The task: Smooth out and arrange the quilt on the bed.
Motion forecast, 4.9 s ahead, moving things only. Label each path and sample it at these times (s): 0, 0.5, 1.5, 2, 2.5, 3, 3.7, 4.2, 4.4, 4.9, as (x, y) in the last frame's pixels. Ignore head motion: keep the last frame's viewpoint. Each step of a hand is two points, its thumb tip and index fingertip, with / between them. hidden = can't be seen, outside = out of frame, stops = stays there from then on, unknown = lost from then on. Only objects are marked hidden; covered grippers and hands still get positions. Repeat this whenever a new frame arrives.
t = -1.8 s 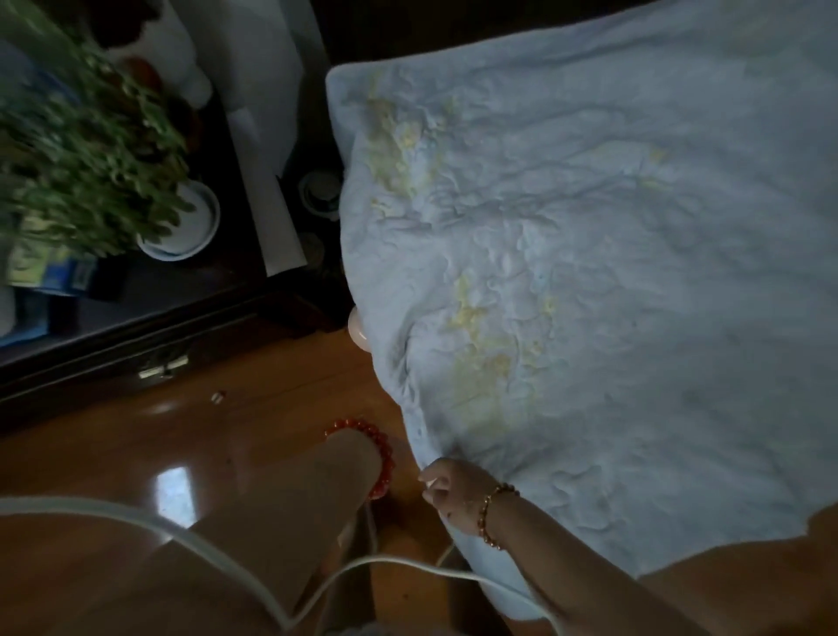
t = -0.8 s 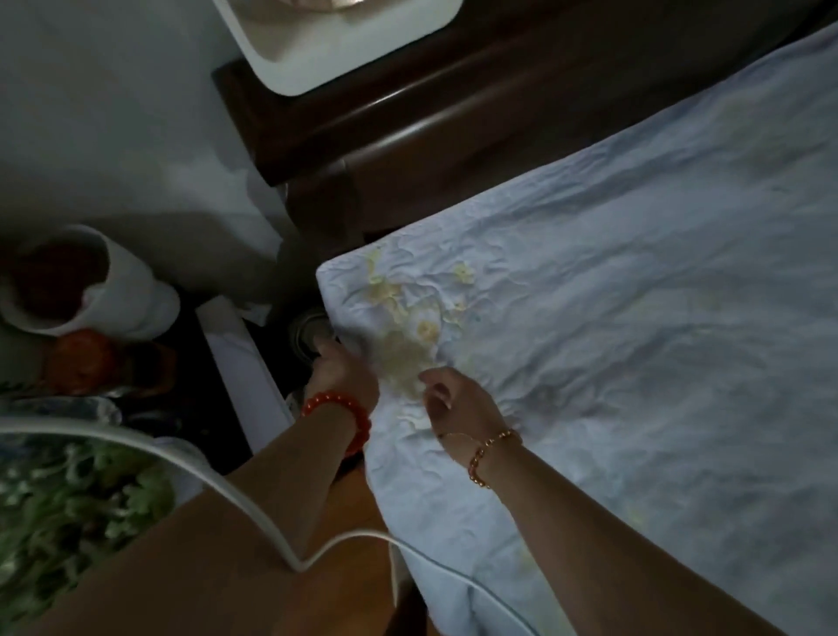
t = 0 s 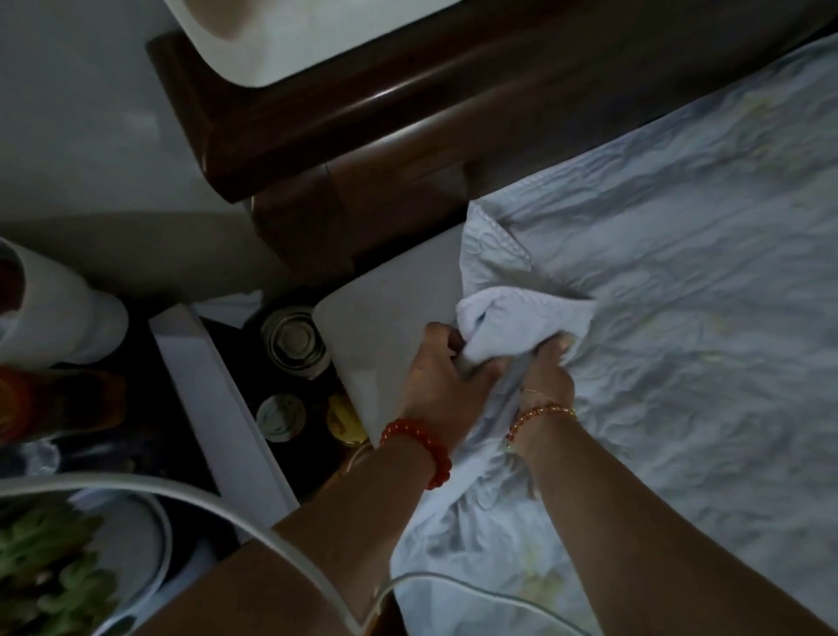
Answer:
white quilt with yellow print: (681, 380) (670, 353) (622, 342) (602, 327) (577, 316) (580, 300) (680, 350) (712, 372) (741, 399) (807, 444)
left hand: (505, 356)/(466, 345) (365, 323)/(330, 296) (368, 340)/(364, 285) (375, 309)/(347, 266) (386, 313)/(368, 282) (396, 314)/(367, 286) (414, 394)/(408, 349) (449, 432)/(446, 371) (506, 534)/(511, 461) outside
right hand: (561, 327)/(514, 352) (446, 278)/(427, 319) (435, 330)/(412, 281) (392, 307)/(382, 285) (357, 281)/(370, 277) (361, 277)/(370, 279) (479, 432)/(451, 374) (513, 507)/(479, 444) (578, 598)/(535, 538) outside

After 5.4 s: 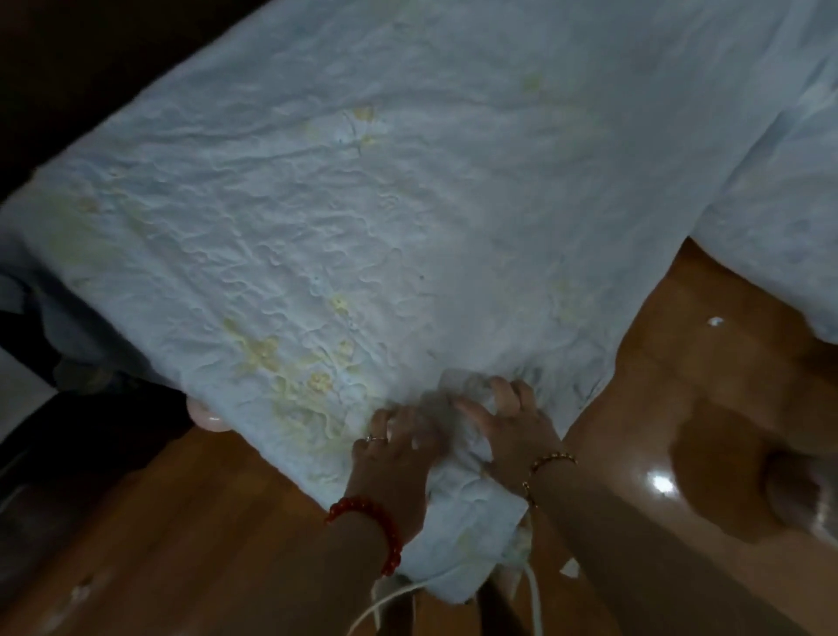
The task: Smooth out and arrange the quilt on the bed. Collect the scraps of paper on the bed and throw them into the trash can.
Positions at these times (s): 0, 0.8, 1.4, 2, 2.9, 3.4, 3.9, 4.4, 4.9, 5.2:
white quilt with yellow print: (432, 197) (506, 33) stops
left hand: (428, 481)/(443, 425) (453, 525)/(449, 485) outside unknown
right hand: (480, 453)/(454, 389) (502, 513)/(473, 462) outside unknown

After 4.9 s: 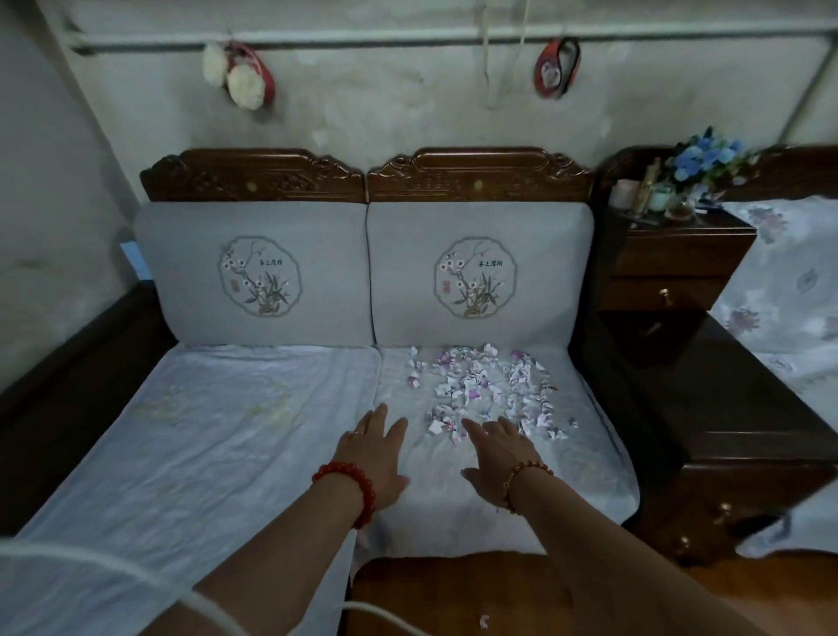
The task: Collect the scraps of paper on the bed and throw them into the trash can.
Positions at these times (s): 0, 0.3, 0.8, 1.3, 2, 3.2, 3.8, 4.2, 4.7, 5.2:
handful of crumpled paper scraps: hidden hidden hidden hidden hidden (439, 416) (433, 418) (431, 407) (448, 401) (449, 403)
handful of crumpled paper scraps: hidden hidden hidden hidden hidden (458, 425) (464, 425) (449, 427) (467, 409) (468, 414)
left hand: (412, 471)/(405, 408) (389, 419)/(387, 368) (412, 393)/(413, 351) (448, 341)/(443, 308) (438, 329)/(436, 304) (444, 421)/(429, 399) (430, 423)/(429, 415) (428, 416)/(421, 394) (455, 408)/(445, 392) (450, 410)/(448, 406)
right hand: (461, 465)/(465, 414) (433, 424)/(442, 382) (443, 395)/(454, 362) (476, 346)/(477, 319) (467, 347)/(466, 324) (448, 427)/(467, 417) (464, 424)/(464, 422) (445, 428)/(448, 417) (459, 408)/(469, 400) (462, 412)/(465, 413)

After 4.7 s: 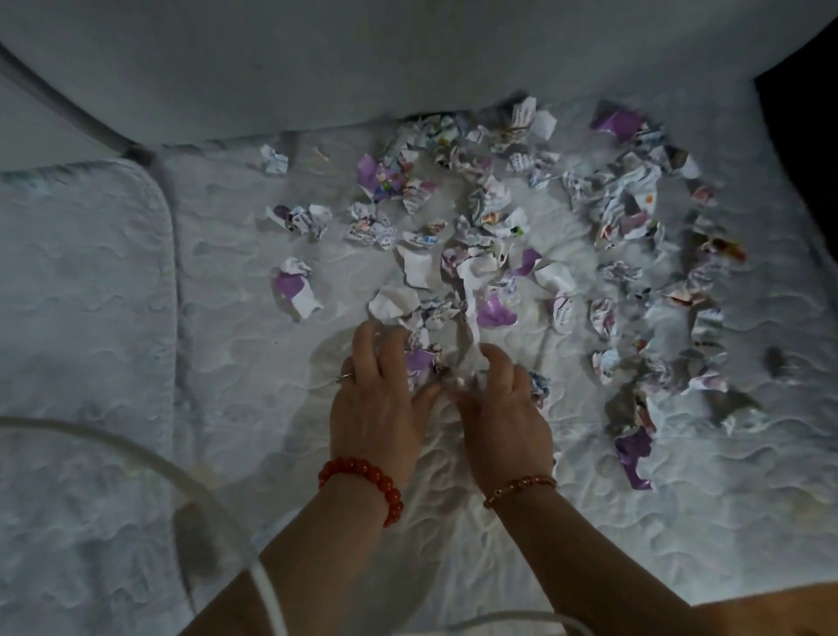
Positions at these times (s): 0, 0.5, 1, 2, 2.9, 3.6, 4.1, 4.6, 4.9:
handful of crumpled paper scraps: (416, 363) (418, 354) (463, 442) (481, 457) (402, 312) (404, 301) (324, 284) (286, 270) (304, 273)
handful of crumpled paper scraps: (479, 384) (482, 395) (550, 399) (536, 487) (486, 300) (465, 326) (458, 313) (422, 302) (405, 296)
left hand: (442, 383)/(402, 329) (424, 379)/(416, 365) (483, 447)/(471, 416) (481, 493)/(485, 437) (394, 318)/(402, 296) (421, 327)/(405, 324) (332, 334)/(353, 277) (318, 290)/(294, 250) (333, 297)/(318, 290)
right hand: (455, 384)/(479, 341) (463, 387)/(473, 387) (550, 423)/(525, 358) (501, 510)/(539, 450) (481, 310)/(485, 261) (444, 325)/(468, 316) (453, 312)/(453, 302) (385, 290)/(427, 258) (397, 279)/(407, 284)

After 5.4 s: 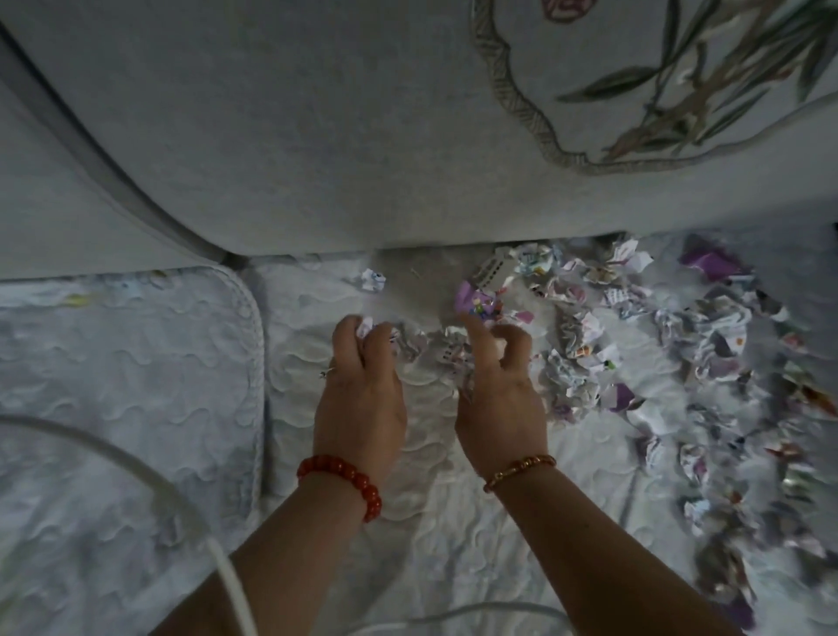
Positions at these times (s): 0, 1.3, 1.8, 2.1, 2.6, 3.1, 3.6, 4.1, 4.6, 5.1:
handful of crumpled paper scraps: (372, 338) (389, 327) (414, 354) (417, 333) (411, 298) (432, 391) (535, 509) outside outside outside
handful of crumpled paper scraps: (467, 376) (451, 338) (456, 358) (470, 372) (513, 391) (476, 412) (570, 538) outside outside outside
left hand: (384, 375)/(390, 327) (390, 320)/(383, 282) (413, 365)/(405, 331) (410, 326)/(411, 284) (411, 283)/(402, 261) (453, 384)/(445, 380) (661, 581)/(664, 579) outside outside outside
right hand: (472, 390)/(459, 312) (449, 338)/(448, 285) (443, 355)/(453, 329) (443, 363)/(461, 354) (503, 377)/(536, 336) (487, 405)/(496, 401) (665, 609)/(680, 614) outside outside outside

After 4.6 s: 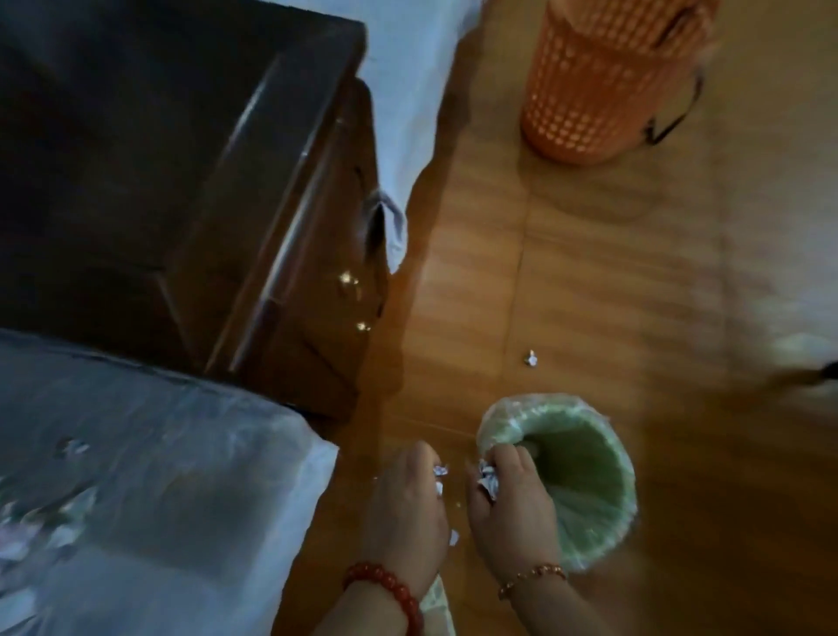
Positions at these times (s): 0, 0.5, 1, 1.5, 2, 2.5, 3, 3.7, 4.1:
handful of crumpled paper scraps: (439, 477) (538, 491) (526, 469) (532, 458) (532, 458) hidden hidden hidden hidden
handful of crumpled paper scraps: (488, 480) (568, 497) (553, 511) (541, 476) (541, 476) hidden hidden hidden hidden
purple and white paper scraps: outside outside outside outside outside outside outside (40, 614) (10, 623)
left hand: (440, 469)/(447, 453) (573, 434)/(560, 464) (589, 469)/(551, 429) (564, 442)/(543, 430) (351, 488)/(359, 473) outside outside outside outside
right hand: (471, 467)/(481, 462) (631, 437)/(595, 463) (617, 459)/(633, 461) (641, 463)/(647, 462) (421, 471)/(417, 453) outside outside outside/(22, 601) outside

